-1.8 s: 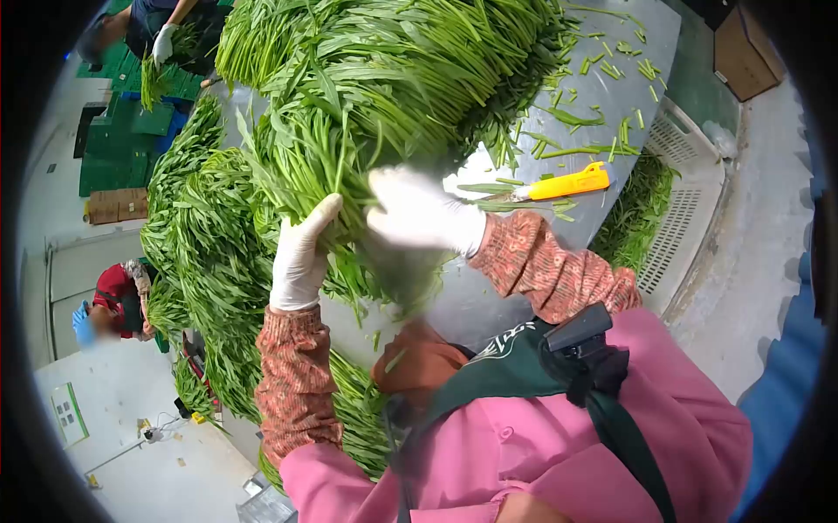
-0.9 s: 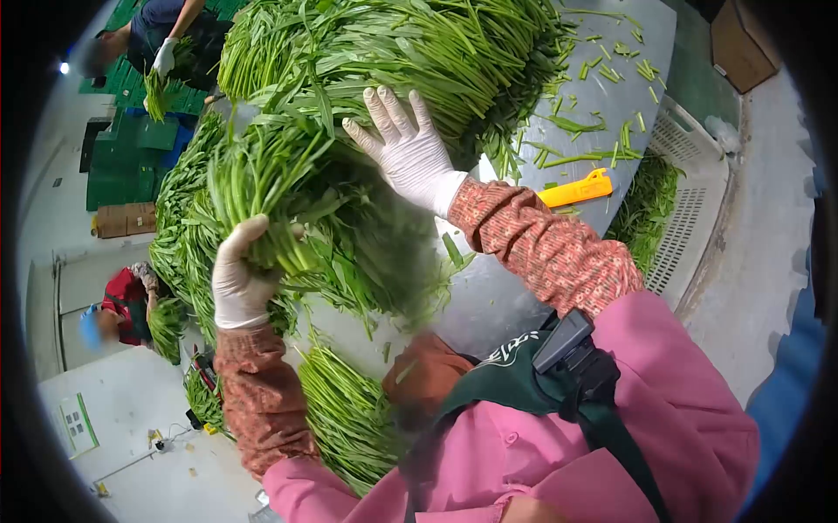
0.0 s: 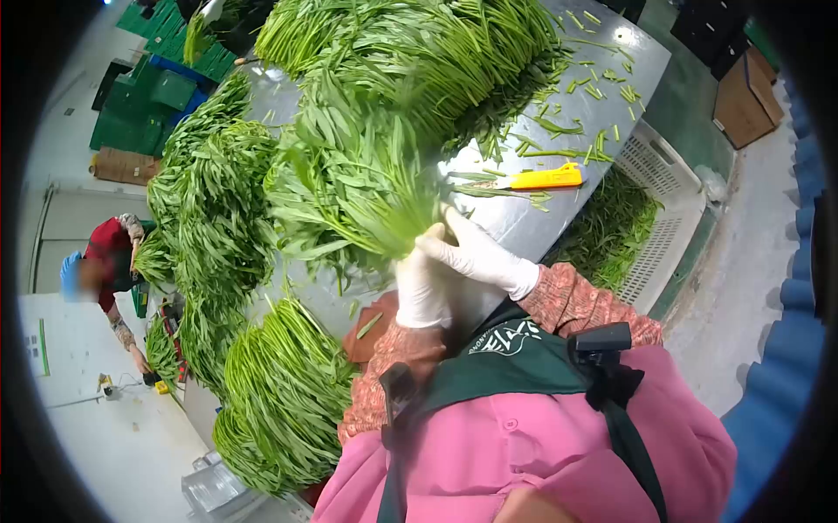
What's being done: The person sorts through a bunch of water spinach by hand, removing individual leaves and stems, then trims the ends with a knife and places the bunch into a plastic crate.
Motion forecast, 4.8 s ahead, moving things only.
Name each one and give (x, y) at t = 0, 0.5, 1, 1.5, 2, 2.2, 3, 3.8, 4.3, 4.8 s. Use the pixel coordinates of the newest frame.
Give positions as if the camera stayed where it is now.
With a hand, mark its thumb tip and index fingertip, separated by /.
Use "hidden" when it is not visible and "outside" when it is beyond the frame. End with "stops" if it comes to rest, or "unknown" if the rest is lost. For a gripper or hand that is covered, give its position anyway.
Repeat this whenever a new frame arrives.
bunch of water spinach: (364, 183) (369, 187) (386, 233) (383, 247) (396, 287) (391, 303) (400, 300) (419, 288) (412, 262) (527, 268)
knife with orange-yellow handle: (526, 180) (526, 180) (526, 180) (526, 180) (526, 180) (526, 180) (526, 180) (526, 180) (538, 176) (597, 223)
left hand: (433, 233)/(431, 212) (426, 240)/(448, 231) (380, 241)/(419, 128) (371, 205)/(374, 140) (387, 235)/(419, 202) (337, 236)/(425, 191) (384, 225)/(435, 188) (410, 229)/(425, 202) (389, 212)/(395, 179) (552, 223)/(560, 187)
right hand: (418, 242)/(426, 209) (424, 251)/(427, 198) (414, 279)/(399, 201) (497, 130)/outside (379, 108)/(353, 112) (409, 31)/(369, 46) (363, 171)/(351, 159) (359, 199)/(371, 75) (539, 183)/(543, 169) (581, 227)/(594, 218)

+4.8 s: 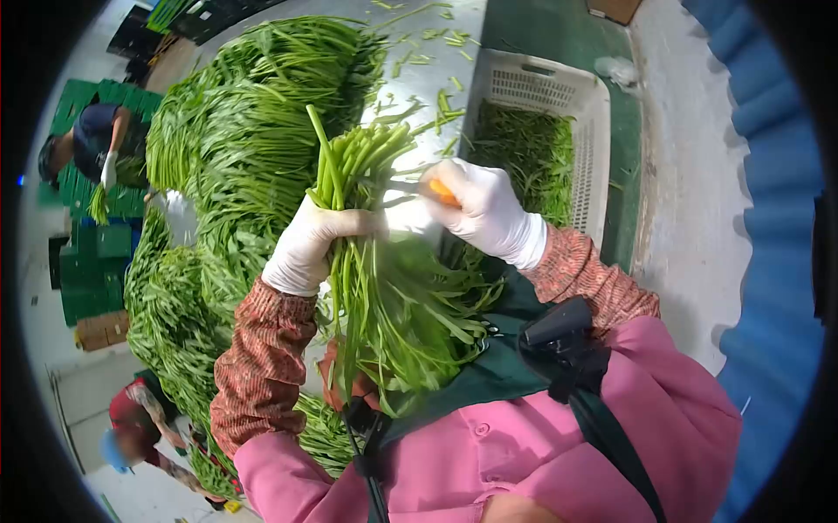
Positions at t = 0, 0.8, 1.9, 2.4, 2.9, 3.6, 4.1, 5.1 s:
bunch of water spinach: (380, 275) (428, 273) (412, 287) (412, 291) (402, 283) (377, 296) (348, 293) (242, 311)
knife with orange-yellow handle: (435, 190) (460, 191) (493, 206) (423, 233) (448, 169) (434, 249) (380, 309) (428, 128)
left hand: (375, 222)/(378, 180) (433, 225)/(432, 194) (421, 238)/(416, 200) (436, 243)/(423, 180) (410, 241)/(409, 205) (358, 253)/(358, 235) (323, 243)/(326, 217) (221, 369)/(183, 321)
right hand: (426, 201)/(432, 186) (470, 202)/(482, 185) (488, 216)/(480, 196) (450, 223)/(418, 203) (458, 172)/(459, 141) (420, 263)/(429, 272) (397, 293)/(379, 283) (372, 129)/(365, 132)

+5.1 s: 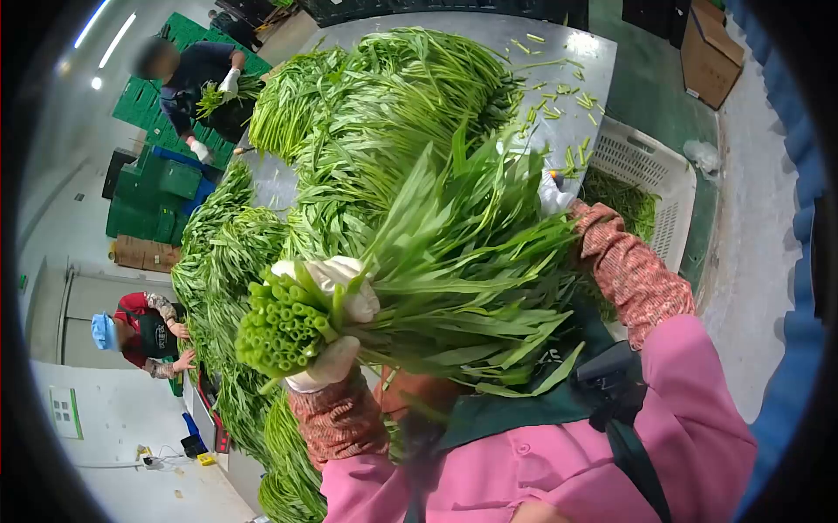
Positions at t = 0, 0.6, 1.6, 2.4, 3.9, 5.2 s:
bunch of water spinach: (412, 294) (488, 324) (456, 320) (434, 315) (514, 217) (605, 222)
knife with orange-yellow handle: (554, 177) (497, 171) stops
left hand: (368, 346)/(326, 284) (481, 302)/(460, 264) (414, 255)/(420, 250) (385, 270)/(390, 252) (488, 285)/(461, 259) (524, 224)/(524, 220)
right hand: (501, 162)/(493, 162) (519, 292)/(485, 296) (496, 374)/(469, 325) (477, 367)/(454, 327) (536, 257)/(539, 198) (611, 264)/(619, 218)

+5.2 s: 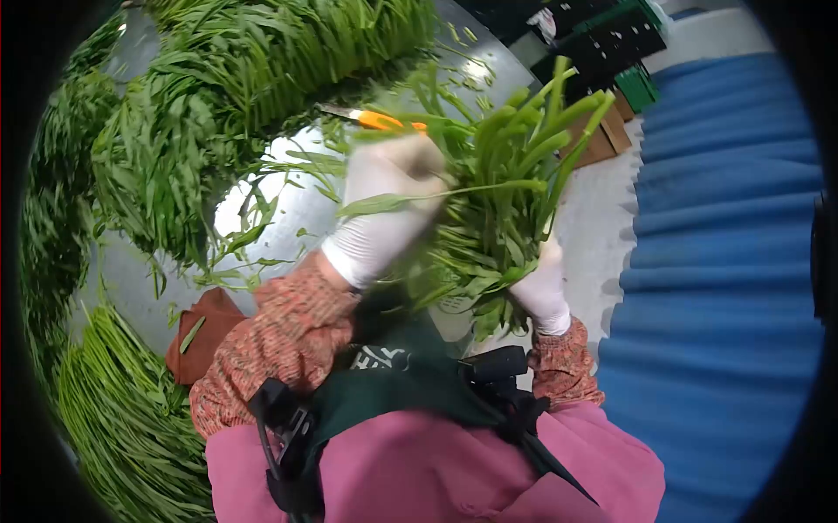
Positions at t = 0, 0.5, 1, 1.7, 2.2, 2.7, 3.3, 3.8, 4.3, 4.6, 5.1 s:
bunch of water spinach: (498, 209) (552, 229) (512, 246) (498, 245) (494, 245) (523, 247) (514, 239) (524, 250) (514, 250) (507, 251) (504, 255)
left hand: (434, 177)/(434, 173) (469, 208)/(479, 158) (431, 88)/(406, 104) (449, 241)/(450, 214) (462, 236)/(465, 227) (373, 173)/(376, 174) (454, 219)/(454, 214) (378, 167)/(376, 164) (443, 201)/(442, 196) (375, 145)/(369, 142) (481, 237)/(489, 204)
right hand: (491, 250)/(512, 210) (562, 272)/(586, 245) (531, 279)/(549, 242) (522, 281)/(536, 244) (515, 284)/(525, 247) (552, 279)/(555, 260) (540, 278)/(549, 247) (544, 280)/(554, 250) (532, 279)/(544, 237) (533, 281)/(546, 239) (515, 287)/(526, 242)

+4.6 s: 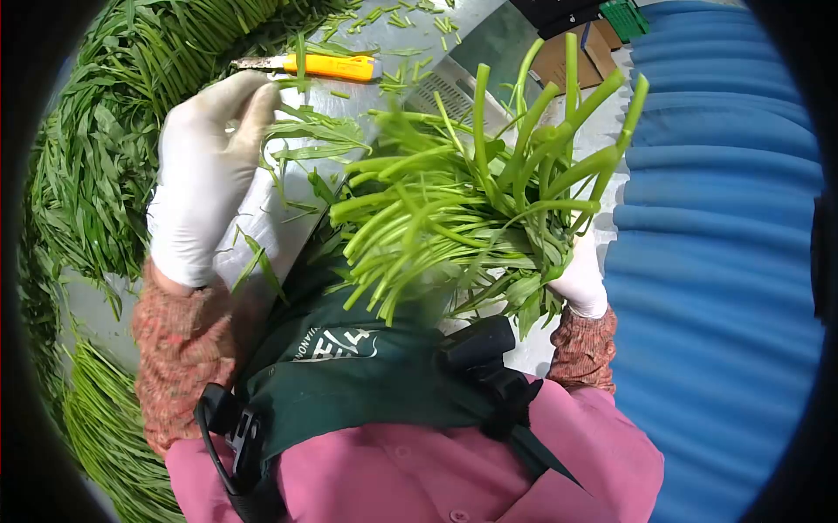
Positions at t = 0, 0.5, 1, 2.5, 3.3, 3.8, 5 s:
bunch of water spinach: (484, 209) (480, 225) (473, 216) (521, 197) (502, 237) (487, 237) (476, 249)
left hand: (283, 102)/(279, 99) (446, 211)/(455, 160) (208, 71)/(248, 67) (476, 189)/(478, 161) (479, 213)/(498, 187) (475, 193)/(468, 189) (476, 217)/(472, 211)
right hand: (519, 247)/(534, 194) (496, 258)/(509, 200) (514, 251)/(529, 199) (560, 219)/(557, 187) (544, 245)/(550, 206) (546, 253)/(545, 216) (538, 261)/(533, 227)

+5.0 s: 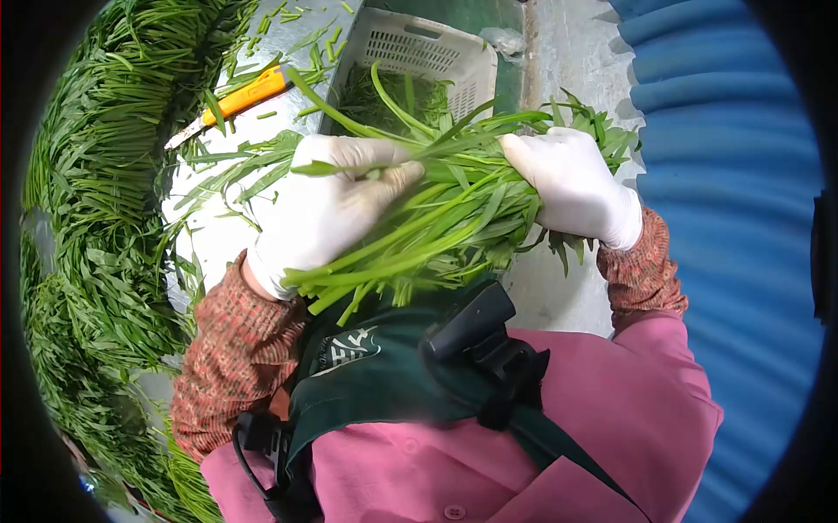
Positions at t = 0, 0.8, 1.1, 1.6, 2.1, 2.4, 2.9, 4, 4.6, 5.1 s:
bunch of water spinach: (452, 203) (451, 207) (486, 184) (466, 196) (459, 194) (497, 173) (463, 186) (491, 173) (468, 178) (467, 165)
left hand: (410, 175)/(409, 168) (347, 139)/(349, 129) (260, 103)/(264, 86) (410, 209)/(427, 155) (374, 171)/(365, 162) (300, 185)/(290, 175) (417, 170)/(415, 147) (352, 141)/(355, 103) (290, 103)/(304, 105) (255, 130)/(253, 97)
right hand: (537, 187)/(507, 150) (536, 188)/(516, 157) (543, 182)/(546, 150) (540, 189)/(515, 142) (542, 188)/(516, 141) (571, 178)/(558, 135) (541, 181)/(523, 137) (555, 172)/(555, 131) (548, 162)/(529, 128) (535, 155)/(531, 125)

